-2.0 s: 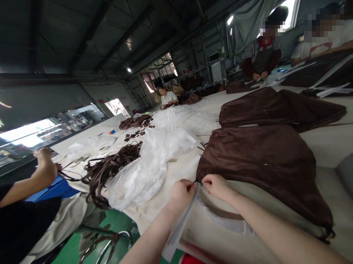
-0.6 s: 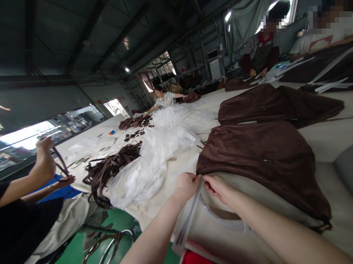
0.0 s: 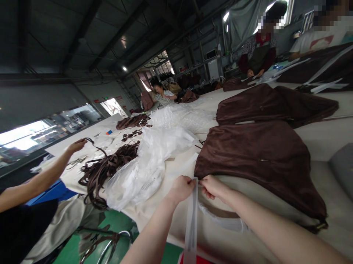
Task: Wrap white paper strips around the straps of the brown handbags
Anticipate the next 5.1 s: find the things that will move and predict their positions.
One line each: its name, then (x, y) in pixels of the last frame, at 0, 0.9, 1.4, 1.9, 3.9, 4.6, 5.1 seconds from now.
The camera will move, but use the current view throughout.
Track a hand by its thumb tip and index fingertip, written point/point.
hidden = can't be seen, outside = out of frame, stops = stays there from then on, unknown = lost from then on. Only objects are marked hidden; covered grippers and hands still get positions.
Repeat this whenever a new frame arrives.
brown handbag: (257, 157) (260, 157) (259, 158) (260, 157) (239, 151) (242, 153) (248, 154)
white paper strip: (191, 220) (187, 217) (199, 183) (182, 217) (182, 212) (179, 215) (183, 210)
left hand: (195, 180)/(191, 191) (195, 179)/(195, 187) (199, 188)/(200, 184) (198, 182)/(199, 191) (193, 180)/(195, 186) (193, 183)/(196, 187) (194, 178)/(194, 185)
right hand: (201, 183)/(201, 188) (199, 179)/(200, 185) (201, 178)/(202, 185) (201, 180)/(200, 184) (253, 175)/(256, 175) (191, 177)/(196, 184) (194, 184)/(196, 188)

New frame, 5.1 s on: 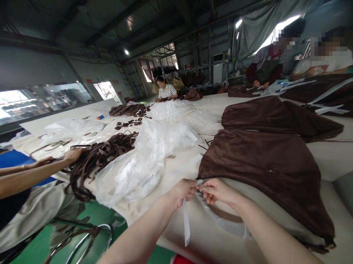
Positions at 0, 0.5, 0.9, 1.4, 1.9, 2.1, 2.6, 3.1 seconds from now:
brown handbag: (263, 164) (266, 165) (269, 167) (267, 169) (267, 169) (267, 170) (264, 170) (262, 168)
white paper strip: (186, 214) (180, 222) (183, 227) (197, 193) (185, 234) (178, 233) (179, 230) (206, 222)
left hand: (198, 181)/(198, 188) (199, 186)/(199, 191) (198, 188)/(200, 195) (194, 203)/(197, 191) (194, 191)/(195, 198) (197, 196)/(195, 196) (199, 194)/(203, 208) (184, 167)/(184, 165)
right hand: (199, 187)/(201, 192) (198, 189)/(197, 193) (201, 191)/(204, 197) (199, 181)/(204, 200) (197, 191)/(198, 199) (195, 190)/(197, 198) (198, 186)/(196, 198) (196, 196)/(204, 202)

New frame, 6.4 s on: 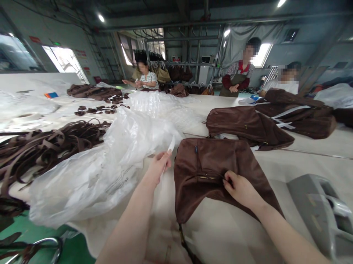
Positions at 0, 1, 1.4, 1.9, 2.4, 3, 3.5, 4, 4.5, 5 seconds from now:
brown handbag: (216, 170) (211, 166) (214, 167) (215, 167) (214, 162) (217, 164) (217, 165) (217, 166) (221, 165) (226, 167)
white paper strip: (170, 149) (165, 159) (204, 191) (203, 217) (202, 210) (210, 243) (210, 237) (211, 240) (210, 232) (216, 226)
left hand: (171, 152)/(170, 159) (170, 150)/(172, 157) (209, 183)/(203, 192) (215, 188)/(208, 190) (211, 188)/(202, 197) (225, 226)/(212, 226) (225, 218)/(211, 219) (223, 217)/(209, 218) (232, 213)/(215, 218) (237, 199)/(226, 207)
right hand: (226, 181)/(226, 183) (214, 186)/(214, 187) (212, 215)/(210, 208) (206, 205)/(212, 222) (244, 178)/(232, 176) (252, 169)/(243, 178) (253, 170)/(242, 177) (239, 175)/(232, 181) (237, 177)/(228, 181) (247, 173)/(233, 176)

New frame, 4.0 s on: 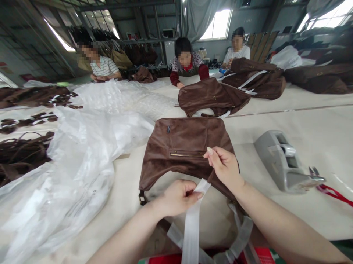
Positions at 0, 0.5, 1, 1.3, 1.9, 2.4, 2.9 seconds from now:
brown handbag: (188, 148) (191, 147) (196, 147) (201, 145) (196, 146) (194, 144) (195, 142)
white paper strip: (192, 220) (188, 215) (195, 206) (200, 209) (183, 208) (176, 204) (177, 206)
left hand: (202, 195)/(189, 200) (207, 189)/(194, 198) (211, 174)/(203, 185) (206, 174)/(198, 187) (200, 167)/(193, 179) (198, 163)/(190, 175) (201, 164)/(194, 174)
right hand: (208, 151)/(205, 159) (207, 153)/(202, 160) (215, 147)/(204, 153) (208, 159)/(193, 154) (207, 157)/(197, 147) (206, 160)/(196, 159) (205, 161)/(195, 162)

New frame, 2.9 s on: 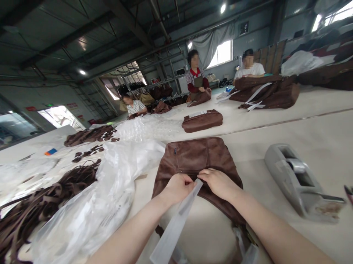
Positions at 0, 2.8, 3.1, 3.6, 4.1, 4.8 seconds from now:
brown handbag: (195, 161) (196, 166) (192, 164) (190, 165) (188, 163) (184, 167)
white paper strip: (178, 221) (190, 210) (190, 209) (203, 179) (201, 213) (179, 205)
left hand: (198, 182)/(194, 191) (203, 176)/(204, 181) (201, 175)/(202, 181) (202, 185)/(204, 184) (202, 173)/(205, 183) (200, 178)/(199, 181)
right hand: (205, 179)/(197, 180) (217, 169)/(214, 175) (205, 176)/(206, 184) (203, 177)/(206, 184) (201, 172)/(208, 181) (328, 186)/(326, 193)

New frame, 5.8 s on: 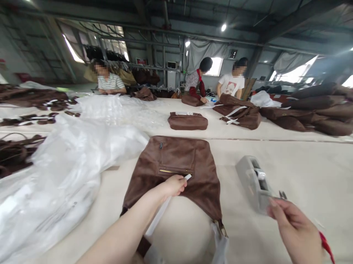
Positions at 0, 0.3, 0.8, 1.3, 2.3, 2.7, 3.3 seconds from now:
white paper strip: (163, 210) (162, 212) (161, 210) (169, 221) (192, 180) (172, 216) (169, 218)
left hand: (191, 179)/(185, 186) (189, 182)/(186, 187) (190, 176)/(186, 186) (192, 181)/(191, 190) (187, 191)/(189, 187) (187, 179)/(187, 186) (190, 186)/(188, 187)
right hand: (271, 204)/(270, 205) (190, 173)/(192, 180) (187, 182)/(190, 188) (187, 184)/(189, 189) (193, 184)/(195, 191) (189, 182)/(189, 187) (191, 180)/(191, 187)

